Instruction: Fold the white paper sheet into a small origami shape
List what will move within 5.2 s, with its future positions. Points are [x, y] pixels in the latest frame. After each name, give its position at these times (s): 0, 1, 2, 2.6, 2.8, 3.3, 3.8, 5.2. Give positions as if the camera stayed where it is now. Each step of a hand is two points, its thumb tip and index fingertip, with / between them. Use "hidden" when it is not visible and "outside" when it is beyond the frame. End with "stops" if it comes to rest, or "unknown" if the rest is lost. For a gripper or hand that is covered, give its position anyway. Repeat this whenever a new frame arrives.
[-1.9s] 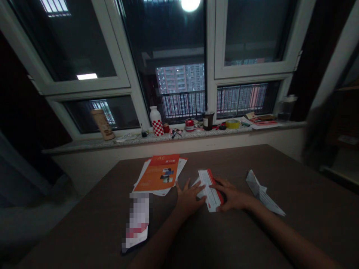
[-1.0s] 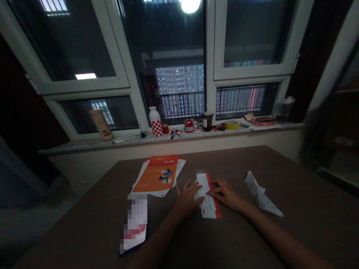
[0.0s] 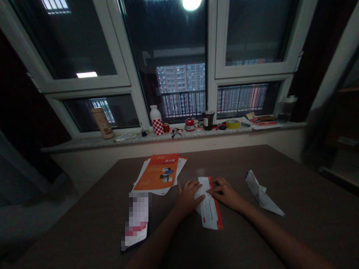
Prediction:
white folded paper with orange edge: [207, 200] [209, 207] [209, 206] [209, 204] [208, 204] [208, 196] [208, 194] [202, 186]
left hand: [204, 197]/[203, 187] [204, 198]/[204, 191] [204, 197]/[203, 191] [206, 199]/[204, 188] [205, 198]/[204, 187] [204, 196]/[204, 189] [205, 198]/[205, 186] [201, 189]/[199, 179]
right hand: [211, 193]/[207, 193] [210, 189]/[208, 190] [211, 186]/[207, 180] [210, 193]/[207, 184] [210, 196]/[207, 184] [210, 190]/[207, 182] [210, 193]/[208, 184] [212, 207]/[207, 189]

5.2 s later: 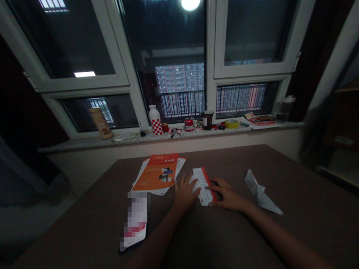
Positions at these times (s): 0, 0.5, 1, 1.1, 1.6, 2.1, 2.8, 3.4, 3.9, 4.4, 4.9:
white folded paper with orange edge: [201, 186] [202, 186] [202, 186] [203, 186] [203, 186] [204, 186] [202, 176] [202, 184] [206, 188] [204, 187] [201, 185]
left hand: [200, 189]/[198, 179] [199, 188]/[193, 178] [196, 186]/[190, 182] [196, 187]/[190, 183] [194, 189]/[191, 183] [192, 185]/[193, 182] [184, 179]/[185, 174] [197, 191]/[202, 186] [200, 192]/[203, 191] [203, 194]/[205, 190] [200, 190]/[201, 185]
right hand: [211, 207]/[206, 189] [211, 198]/[206, 188] [214, 195]/[208, 185] [212, 194]/[208, 183] [212, 197]/[208, 182] [212, 194]/[210, 177] [221, 182]/[216, 179] [214, 192]/[210, 187] [218, 184]/[215, 179] [218, 184]/[214, 181] [216, 187]/[215, 186]

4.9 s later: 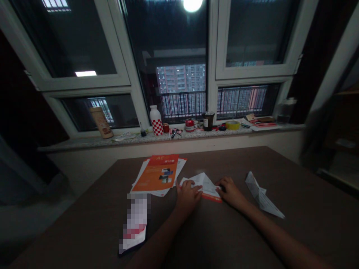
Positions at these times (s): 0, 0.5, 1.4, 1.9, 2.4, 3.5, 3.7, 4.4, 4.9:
left hand: [201, 192]/[202, 187] [203, 195]/[203, 186] [210, 205]/[207, 189] [210, 206]/[207, 190] [212, 201]/[207, 190] [211, 203]/[206, 190] [210, 205]/[206, 189] [212, 199]/[207, 189] [211, 201]/[207, 190]
right hand: [217, 189]/[216, 187] [221, 195]/[213, 191] [212, 197]/[212, 196] [213, 197]/[212, 196] [213, 198]/[212, 194] [214, 194]/[211, 192] [215, 193]/[210, 192] [212, 196]/[210, 192] [212, 196]/[210, 192]

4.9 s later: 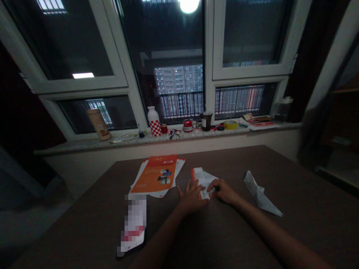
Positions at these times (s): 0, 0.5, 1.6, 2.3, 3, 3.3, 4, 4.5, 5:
left hand: [210, 201]/[205, 190] [209, 202]/[204, 189] [209, 201]/[204, 190] [210, 197]/[204, 189] [208, 204]/[204, 189] [208, 205]/[204, 190] [206, 198]/[204, 187] [203, 197]/[204, 193] [191, 190]/[192, 187]
right hand: [211, 196]/[208, 192] [211, 196]/[208, 193] [212, 194]/[208, 192] [211, 196]/[208, 192] [211, 195]/[207, 192] [212, 193]/[208, 192] [211, 193]/[211, 194] [214, 191]/[210, 189] [222, 189]/[213, 186]

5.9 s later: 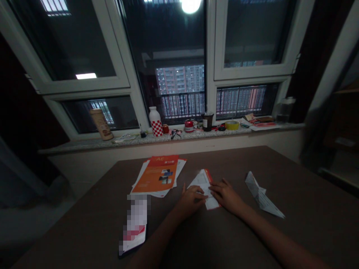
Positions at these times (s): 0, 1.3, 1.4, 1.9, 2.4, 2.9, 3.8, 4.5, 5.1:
white folded paper with orange edge: [204, 188] [197, 186] stops
left hand: [205, 201]/[209, 199] [203, 194]/[203, 195] [203, 194]/[203, 195] [204, 195]/[203, 194] [206, 197]/[206, 196] [206, 196]/[205, 197] [207, 195]/[206, 195] [208, 196]/[206, 193] [204, 196]/[205, 192]
right hand: [213, 193]/[208, 189] [213, 199]/[207, 196] [213, 197]/[208, 197] [211, 203]/[208, 196] [210, 199]/[208, 196] [213, 195]/[212, 197] [214, 195]/[211, 194] [211, 195]/[210, 192] [218, 195]/[211, 193]

